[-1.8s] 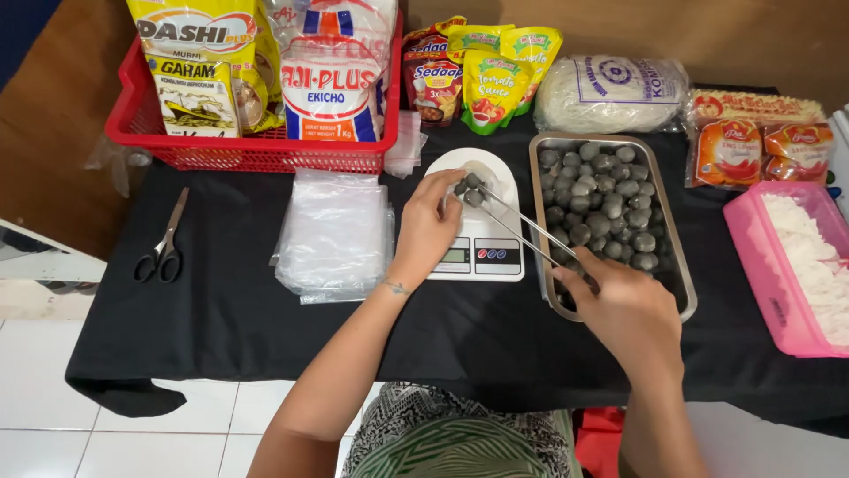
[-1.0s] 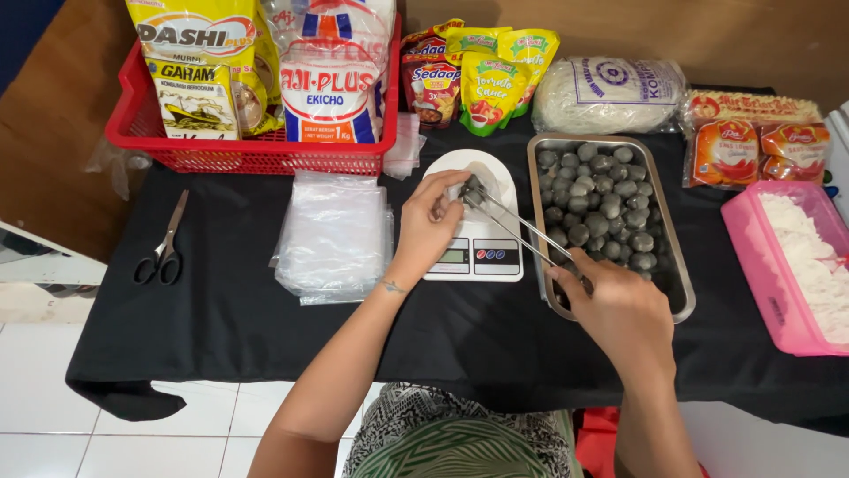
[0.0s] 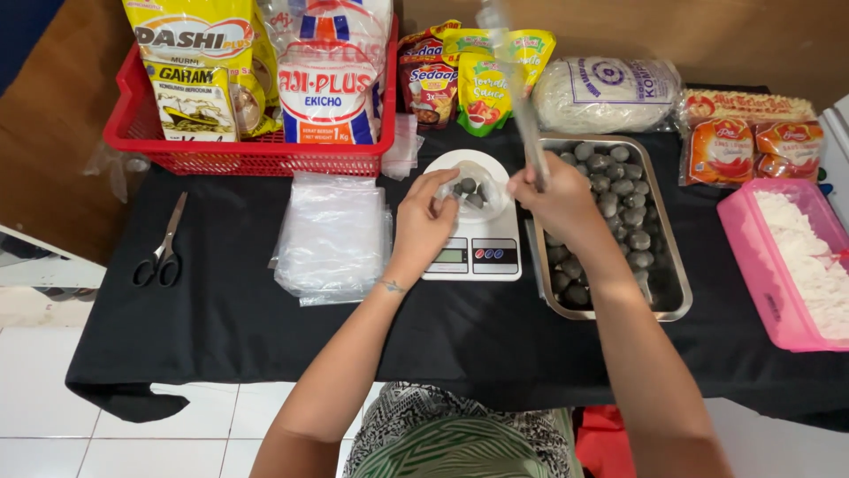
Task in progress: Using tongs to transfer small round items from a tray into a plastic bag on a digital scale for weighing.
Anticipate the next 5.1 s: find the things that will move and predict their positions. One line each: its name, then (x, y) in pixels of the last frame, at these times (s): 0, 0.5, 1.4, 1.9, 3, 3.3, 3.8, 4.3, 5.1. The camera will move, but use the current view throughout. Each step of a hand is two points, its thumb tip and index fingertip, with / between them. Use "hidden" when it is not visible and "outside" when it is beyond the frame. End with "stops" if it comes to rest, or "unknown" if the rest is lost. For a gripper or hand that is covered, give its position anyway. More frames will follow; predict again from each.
metal tongs: (520, 100) (502, 101) (537, 75) (506, 93) (680, 259) (686, 213) (655, 198) (656, 191) (649, 163)
left hand: (449, 200)/(459, 173) (447, 201)/(456, 170) (440, 191)/(441, 176) (460, 199)/(460, 169) (451, 202)/(462, 178) stops
right hand: (513, 180)/(528, 182) (495, 185)/(505, 172) (510, 165)/(522, 149) (506, 196)/(515, 181) (704, 308)/(734, 286) (725, 243)/(749, 223) (707, 212)/(695, 186) (712, 190)/(693, 188) (682, 179)/(693, 161)

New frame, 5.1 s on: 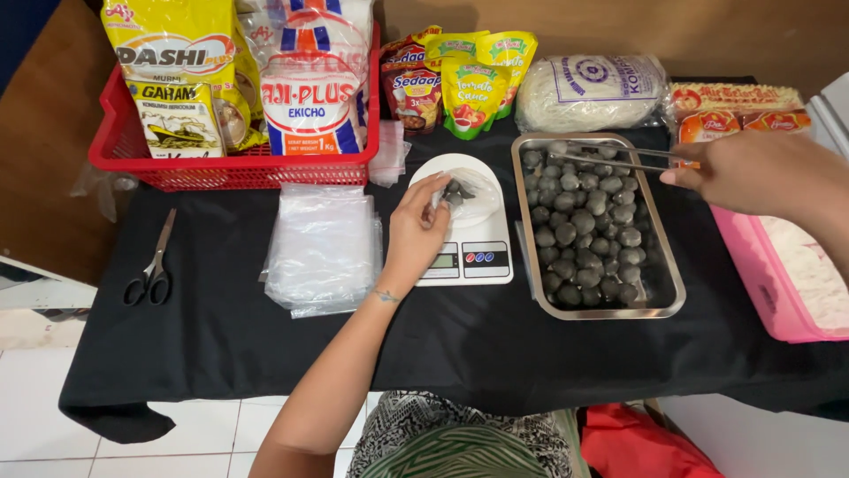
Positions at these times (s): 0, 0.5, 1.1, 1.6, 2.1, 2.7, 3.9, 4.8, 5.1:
metal tongs: (634, 158) (620, 162) (627, 159) (645, 179) (644, 185) (635, 172) (616, 236) (570, 236) (532, 241)
small dark gray ball: hidden hidden hidden hidden hidden hidden (596, 150) (529, 163) (480, 184)
right hand: (666, 172)/(678, 154) (638, 174)/(655, 161) (652, 173)/(669, 156) (677, 192)/(696, 190) (671, 196)/(676, 187) (688, 193)/(688, 186) (638, 273)/(604, 268) (596, 286)/(579, 274) (565, 293)/(565, 271)

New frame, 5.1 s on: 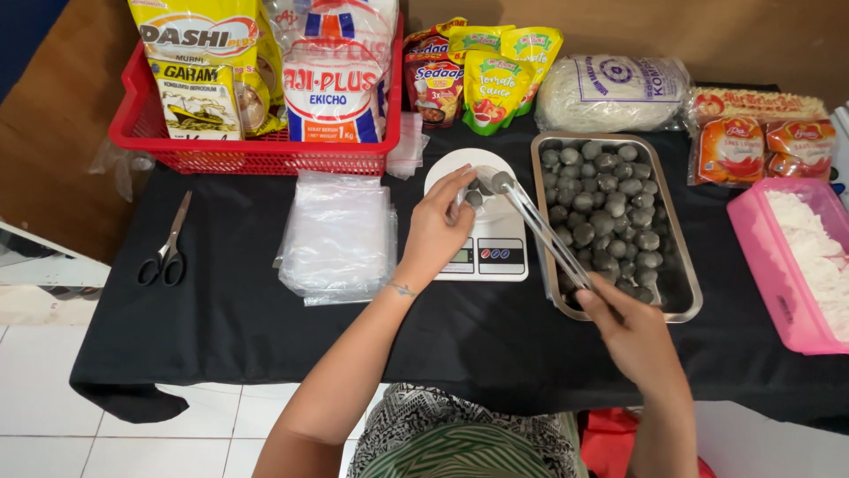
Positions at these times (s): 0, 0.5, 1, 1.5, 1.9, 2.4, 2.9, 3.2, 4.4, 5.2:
metal tongs: (552, 242) (540, 246) (537, 247) (537, 250) (546, 240) (550, 237) (625, 237) (701, 261) (690, 302) (607, 203)
small dark gray ball: (501, 182) (489, 191) (491, 195) (491, 201) (488, 187) (488, 187) (488, 187) (488, 187) (488, 187) hidden
left hand: (465, 208)/(477, 176) (467, 211)/(482, 177) (470, 213)/(487, 181) (472, 216)/(494, 184) (464, 206)/(481, 176) stops
right hand: (584, 296)/(584, 274) (565, 292)/(577, 270) (561, 298)/(579, 273) (561, 297)/(582, 273) (573, 292)/(592, 270) (573, 292)/(593, 266) (647, 301)/(665, 280) (712, 319)/(736, 306) (708, 343)/(730, 338) (631, 230)/(642, 235)

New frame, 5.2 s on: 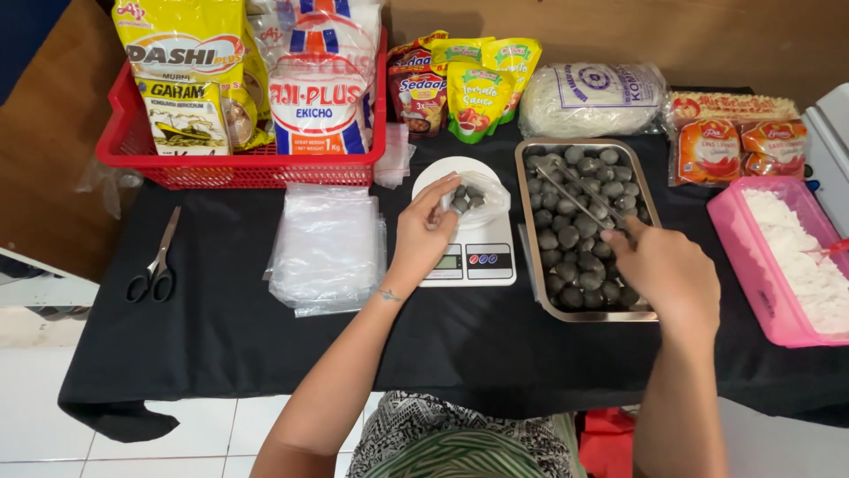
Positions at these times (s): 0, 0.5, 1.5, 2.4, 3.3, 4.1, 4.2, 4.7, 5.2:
metal tongs: (588, 207) (590, 209) (629, 213) (670, 279) (659, 276) (617, 241) (608, 240) (616, 213) (588, 205)
small dark gray ball: hidden hidden hidden (624, 219) (624, 218) (574, 178) (566, 177) (575, 158) (552, 159)
right hand: (612, 233)/(624, 237) (614, 235)/(632, 221) (650, 242)/(668, 232) (686, 319)/(710, 313) (678, 314)/(691, 309) (645, 301)/(658, 287) (638, 299)/(652, 284) (635, 252)/(645, 243) (612, 235)/(624, 232)

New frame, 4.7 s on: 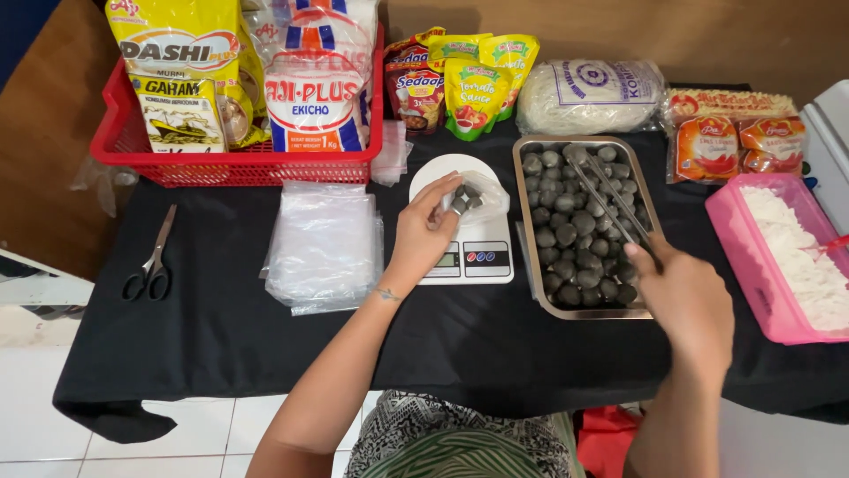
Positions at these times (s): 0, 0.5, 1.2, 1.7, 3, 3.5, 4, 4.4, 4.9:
metal tongs: (616, 210) (587, 202) (582, 192) (693, 257) (676, 282) (616, 212) (607, 203) (682, 250) (677, 320)
small dark gray ball: (574, 154) (551, 156) (549, 158) (549, 158) hidden hidden hidden hidden hidden
right hand: (634, 249)/(645, 240) (612, 232)/(623, 229) (594, 218)/(612, 223) (708, 307)/(736, 299) (702, 333)/(722, 328) (637, 256)/(648, 257) (625, 237)/(639, 244) (710, 293)/(736, 283) (714, 355)/(727, 358)

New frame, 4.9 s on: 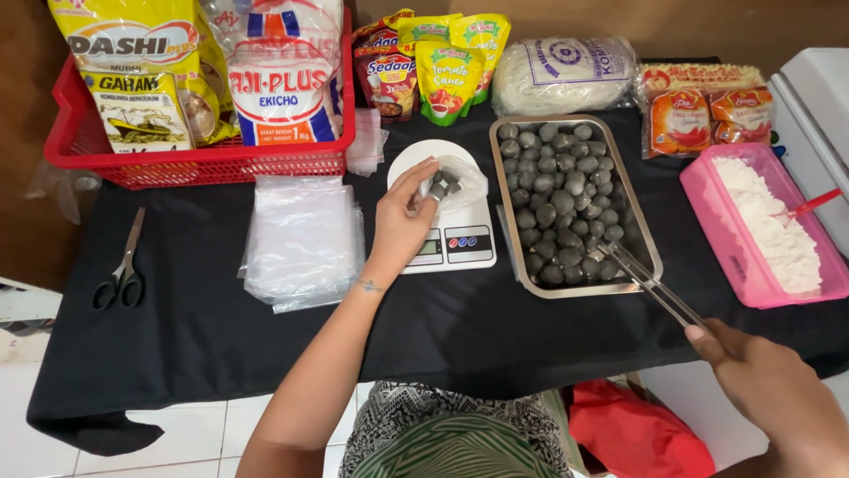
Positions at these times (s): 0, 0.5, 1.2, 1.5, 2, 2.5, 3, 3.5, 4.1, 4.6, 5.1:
metal tongs: (655, 292) (647, 288) (665, 234) (617, 219) (508, 223) (490, 217) (485, 215) (485, 214) (479, 209) (548, 221) (668, 239)
small dark gray ball: (598, 248) (596, 245) (615, 166) (562, 154) (449, 177) (439, 178) (439, 176) stops
right hand: (691, 324)/(704, 325) (680, 316)/(686, 317) (697, 298)/(712, 288) (654, 285)/(668, 268) (550, 271)/(556, 249) (524, 251)/(539, 236) (512, 251)/(528, 235) (510, 250)/(528, 232) (498, 246)/(519, 227) (579, 283)/(591, 251) (687, 304)/(709, 291)

